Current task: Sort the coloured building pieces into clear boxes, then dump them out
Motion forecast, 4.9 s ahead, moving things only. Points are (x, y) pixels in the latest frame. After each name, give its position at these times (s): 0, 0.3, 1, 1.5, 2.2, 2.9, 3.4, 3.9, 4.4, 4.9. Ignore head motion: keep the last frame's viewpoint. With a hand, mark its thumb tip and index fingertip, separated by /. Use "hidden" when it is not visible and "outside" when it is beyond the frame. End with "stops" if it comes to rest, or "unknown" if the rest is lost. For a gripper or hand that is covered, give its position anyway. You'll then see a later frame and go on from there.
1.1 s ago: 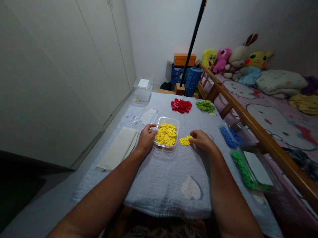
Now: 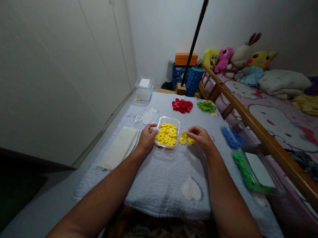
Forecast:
yellow flower-shaped piece: (185, 135) (172, 136) hidden hidden hidden hidden hidden hidden hidden hidden
yellow flower-shaped piece: hidden hidden hidden (189, 139) (189, 135) (170, 134) hidden hidden hidden hidden
yellow flower-shaped piece: (183, 141) (183, 141) (183, 141) (183, 141) (183, 141) (183, 141) (183, 141) (183, 141) (184, 141) (176, 130)
right hand: (185, 134)/(188, 135) (174, 135)/(173, 135) (181, 131)/(180, 131) (190, 140)/(189, 136) (190, 133)/(192, 134) (173, 135)/(171, 135) (178, 133)/(176, 133) (186, 138)/(185, 136) (185, 139)/(185, 140) (178, 131)/(178, 132)

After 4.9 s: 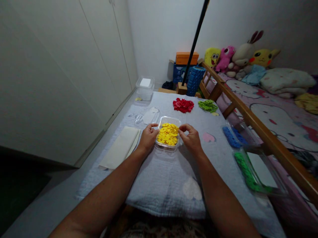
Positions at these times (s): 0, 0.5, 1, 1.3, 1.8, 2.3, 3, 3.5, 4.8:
yellow flower-shaped piece: (177, 130) (170, 134) hidden hidden hidden hidden hidden hidden hidden
yellow flower-shaped piece: (193, 141) (193, 141) (193, 141) (192, 140) (191, 138) (179, 129) hidden hidden hidden
left hand: (160, 131)/(158, 126) (160, 131)/(159, 126) (160, 131)/(158, 126) (160, 130)/(159, 126) (160, 131)/(158, 125) (164, 132)/(163, 127) (165, 132)/(163, 127) (156, 129)/(157, 125) (151, 128)/(152, 128)
right hand: (180, 131)/(179, 131) (172, 133)/(170, 133) (188, 130)/(186, 129) (192, 139)/(192, 137) (191, 136)/(192, 137) (182, 128)/(182, 129) (183, 129)/(180, 127) (188, 130)/(186, 129) (186, 131)/(184, 131)

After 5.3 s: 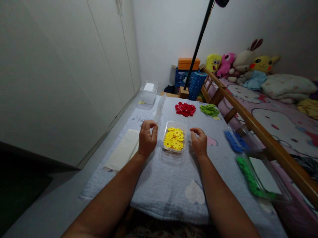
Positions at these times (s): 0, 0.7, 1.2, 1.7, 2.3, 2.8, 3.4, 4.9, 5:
clear plastic box of yellow pieces: (174, 138) (174, 138) (174, 138) (175, 138) (175, 139) (175, 138) (176, 138) (182, 136) (185, 134)
clear lid with white label: (158, 111) (177, 121) (177, 129) (175, 134) (176, 134) (176, 134) (176, 135) (182, 132) (186, 131)
left hand: (156, 127)/(156, 127) (164, 131)/(161, 131) (165, 132)/(160, 140) (163, 139)/(158, 145) (169, 140)/(161, 145) (169, 141)/(161, 145) (170, 142)/(161, 146) (170, 138)/(166, 139) (170, 140)/(167, 140)
right hand: (192, 132)/(190, 131) (186, 132)/(190, 123) (188, 136)/(187, 128) (186, 140)/(184, 131) (186, 140)/(186, 129) (180, 145)/(189, 132) (180, 145)/(187, 134) (193, 137)/(196, 132) (197, 136)/(199, 132)

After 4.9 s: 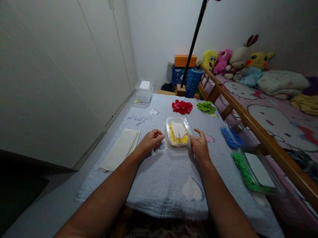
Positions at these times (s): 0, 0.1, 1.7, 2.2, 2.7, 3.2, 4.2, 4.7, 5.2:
clear plastic box of yellow pieces: (178, 134) (182, 132) (173, 131) (163, 116) stops
clear lid with white label: (178, 130) (182, 128) (174, 127) (163, 113) stops
small bunch of lime green pieces: hidden hidden hidden hidden hidden hidden (197, 119) (176, 133) (176, 133)
large bunch of lime green pieces: (206, 108) (206, 108) (206, 108) (206, 108) (206, 108) (206, 108) (206, 108) (203, 113) (203, 115)
right hand: (190, 135)/(193, 130) (193, 134)/(196, 129) (184, 131)/(185, 130) (202, 114)/(206, 112) (203, 108)/(213, 105) unknown

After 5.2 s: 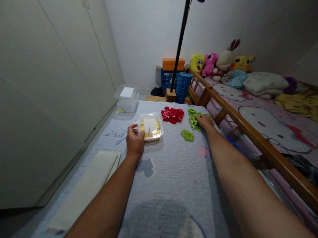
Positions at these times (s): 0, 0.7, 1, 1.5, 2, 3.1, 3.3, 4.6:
large bunch of lime green pieces: (196, 122) (189, 136) (181, 151) (181, 152) (181, 152) (181, 152) (181, 152) (175, 167)
few lime green frame pieces: (192, 112) (192, 112) (192, 112) (192, 112) (190, 114) (189, 123) (188, 127) (177, 139)
right hand: (195, 114)/(199, 117) (191, 134)/(192, 133) (184, 147)/(184, 144) (190, 118)/(190, 113) (188, 119)/(191, 115) (186, 126)/(187, 121) (188, 125)/(189, 123) (180, 141)/(177, 137)

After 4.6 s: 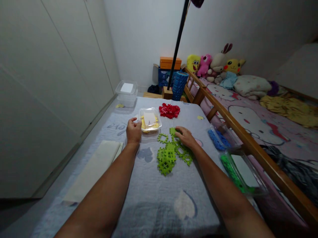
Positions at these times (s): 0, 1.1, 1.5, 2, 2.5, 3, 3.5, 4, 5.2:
clear plastic box of yellow pieces: (150, 122) (155, 120) (188, 118) (190, 122) (192, 121) (198, 116) (203, 116) (204, 117) (206, 119)
clear lid with white label: (150, 118) (154, 117) (188, 114) (190, 118) (192, 117) (199, 112) (205, 112) (205, 112) (208, 114)
large bunch of lime green pieces: (171, 156) (167, 163) stops
right hand: (175, 133)/(173, 130) (163, 124)/(166, 122) (193, 124)/(195, 122) (195, 126)/(196, 124) (187, 125)/(186, 123) (200, 120)/(197, 118) (207, 120)/(204, 119) (203, 119)/(204, 118) (205, 121)/(206, 122)

